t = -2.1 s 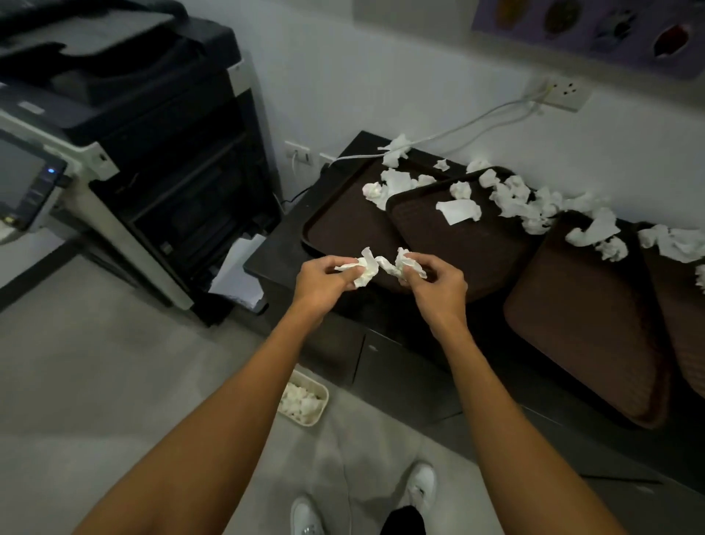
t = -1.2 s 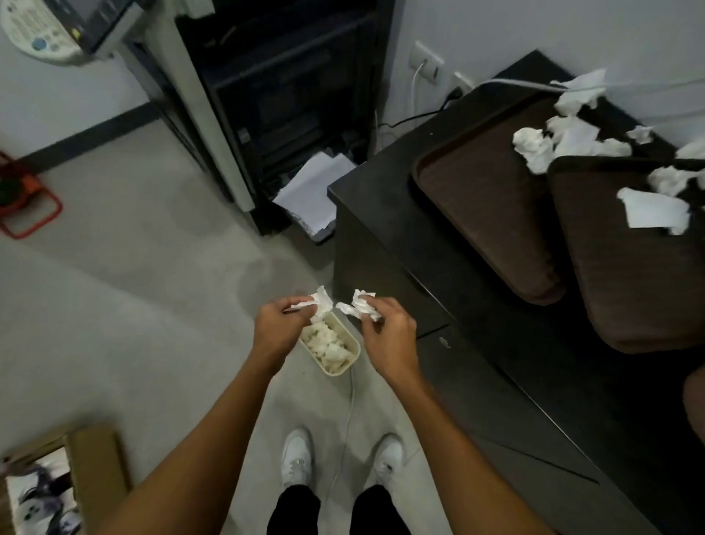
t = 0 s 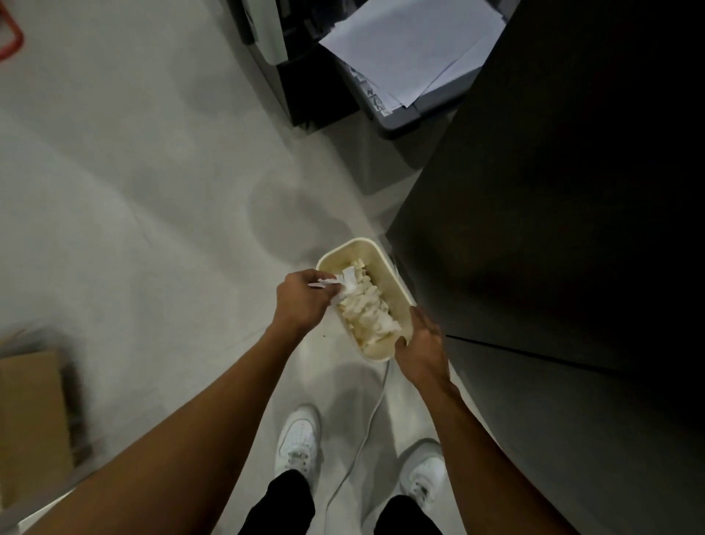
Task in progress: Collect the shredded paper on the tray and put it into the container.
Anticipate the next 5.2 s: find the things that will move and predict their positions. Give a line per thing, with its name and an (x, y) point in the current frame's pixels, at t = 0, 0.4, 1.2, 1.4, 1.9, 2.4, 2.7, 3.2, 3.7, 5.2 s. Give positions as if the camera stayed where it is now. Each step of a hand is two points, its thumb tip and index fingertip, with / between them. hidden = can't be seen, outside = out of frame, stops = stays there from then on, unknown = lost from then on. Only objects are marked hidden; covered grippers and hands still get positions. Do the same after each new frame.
crumpled white paper scrap: (345, 281) (369, 311) hidden hidden hidden hidden hidden hidden hidden hidden
left hand: (339, 286)/(335, 282) (371, 323)/(365, 296) (406, 299)/(403, 269) (540, 242)/(538, 157) unknown
right hand: (402, 339)/(415, 308) (405, 338)/(416, 308) (455, 335)/(472, 276) (622, 340)/(629, 224) unknown

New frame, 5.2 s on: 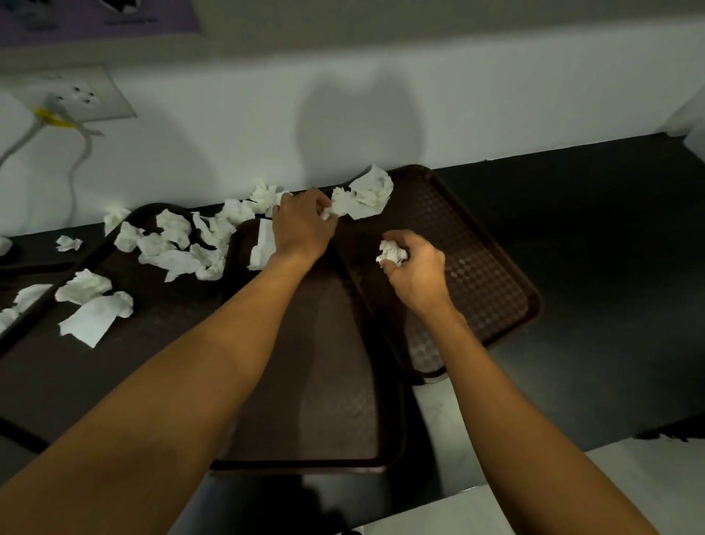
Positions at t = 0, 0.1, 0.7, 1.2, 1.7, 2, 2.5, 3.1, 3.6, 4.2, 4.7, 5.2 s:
crumpled white paper ball: (391, 254) (383, 252) (214, 329) outside outside outside outside outside hidden hidden hidden hidden
small white paper wad: (329, 211) (324, 209) (142, 337) outside outside outside outside outside outside hidden hidden hidden
left hand: (335, 213)/(329, 206) (327, 214)/(319, 207) (148, 347)/(136, 328) outside outside outside outside outside outside outside outside outside
right hand: (386, 264)/(386, 237) (376, 263)/(377, 235) (206, 342)/(201, 310) outside outside outside outside outside outside outside outside outside

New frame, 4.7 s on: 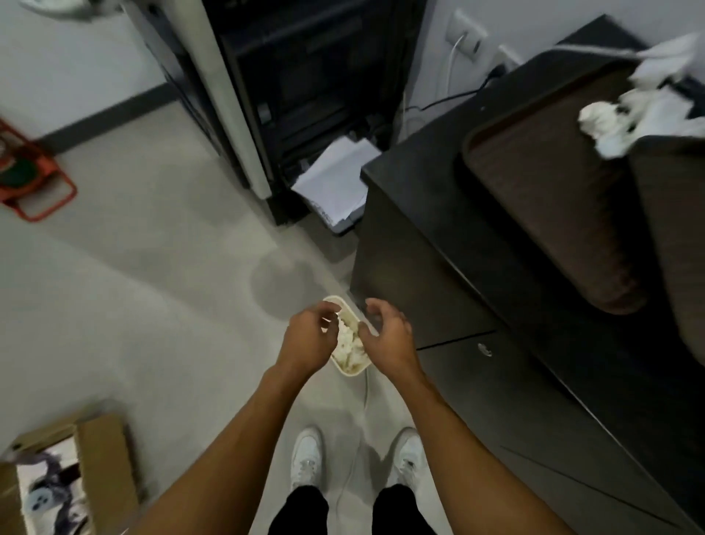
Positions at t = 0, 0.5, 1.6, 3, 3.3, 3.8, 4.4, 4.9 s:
crumpled white paper ball: outside outside outside outside outside outside outside (526, 299)
long white paper scrap: outside outside outside outside outside outside outside (461, 256)
left hand: (334, 321)/(340, 312) (461, 208)/(473, 192) outside outside outside outside outside (471, 279)/(458, 268)
right hand: (360, 326)/(367, 302) (523, 228)/(542, 195) outside outside outside outside outside (530, 307)/(554, 297)

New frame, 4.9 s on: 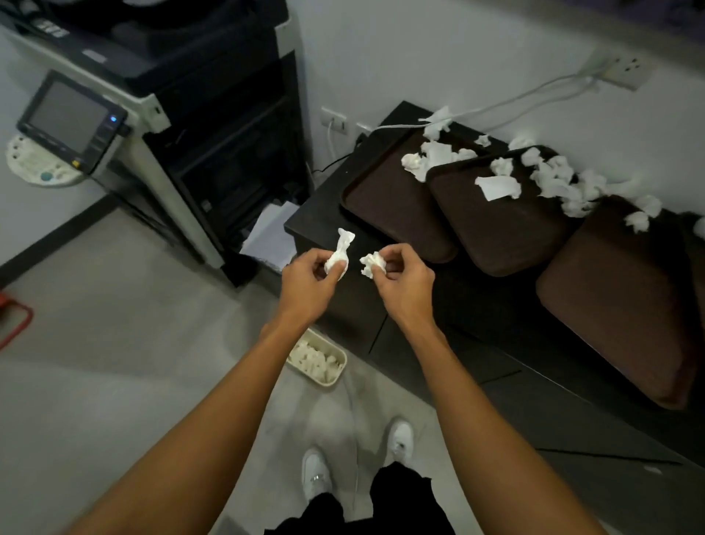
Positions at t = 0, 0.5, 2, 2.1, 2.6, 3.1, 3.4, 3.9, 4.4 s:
crumpled white paper ball: (372, 264) (320, 303) (325, 354) (325, 354) hidden hidden hidden hidden hidden
long white paper scrap: (339, 254) (286, 295) (300, 338) (305, 340) hidden hidden hidden hidden hidden
left hand: (343, 262)/(338, 260) (293, 308)/(288, 307) (306, 347)/(300, 344) (312, 352)/(304, 347) (299, 347)/(298, 344) (297, 306)/(300, 299) (343, 254)/(345, 246) (511, 207)/(510, 195) (680, 206)/(679, 196)
right hand: (374, 267)/(381, 259) (324, 308)/(324, 298) (330, 361)/(331, 343) (330, 361)/(331, 343) (314, 347)/(318, 331) (320, 308)/(322, 287) (373, 260)/(379, 236) (548, 222)/(566, 196) outside

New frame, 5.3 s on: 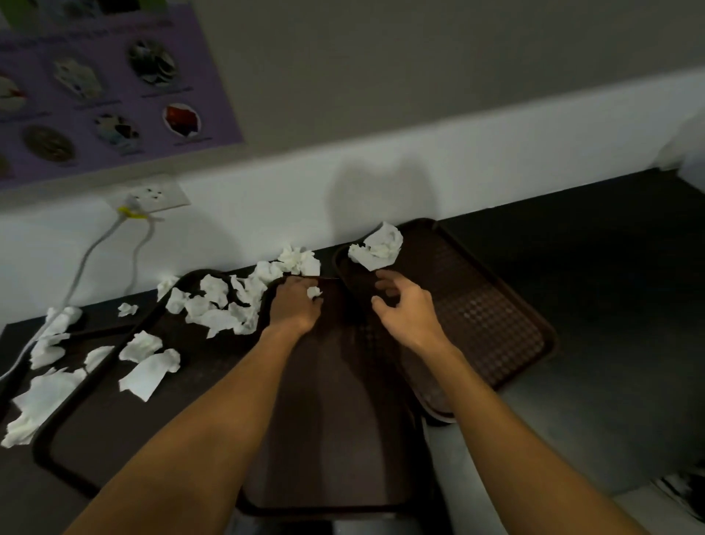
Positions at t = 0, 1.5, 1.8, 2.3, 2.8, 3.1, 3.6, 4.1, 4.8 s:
small white paper wad: (314, 292) (273, 300) (241, 326) (20, 515) outside outside outside outside outside
crumpled white paper piece: (380, 245) (368, 261) (337, 277) (149, 439) outside outside outside outside hidden
left hand: (320, 301)/(316, 285) (277, 305)/(269, 296) (246, 331)/(239, 320) (25, 524)/(20, 505) outside outside outside outside outside
right hand: (375, 298)/(379, 273) (369, 264)/(371, 262) (333, 280)/(337, 280) (128, 466)/(129, 458) outside outside outside outside outside

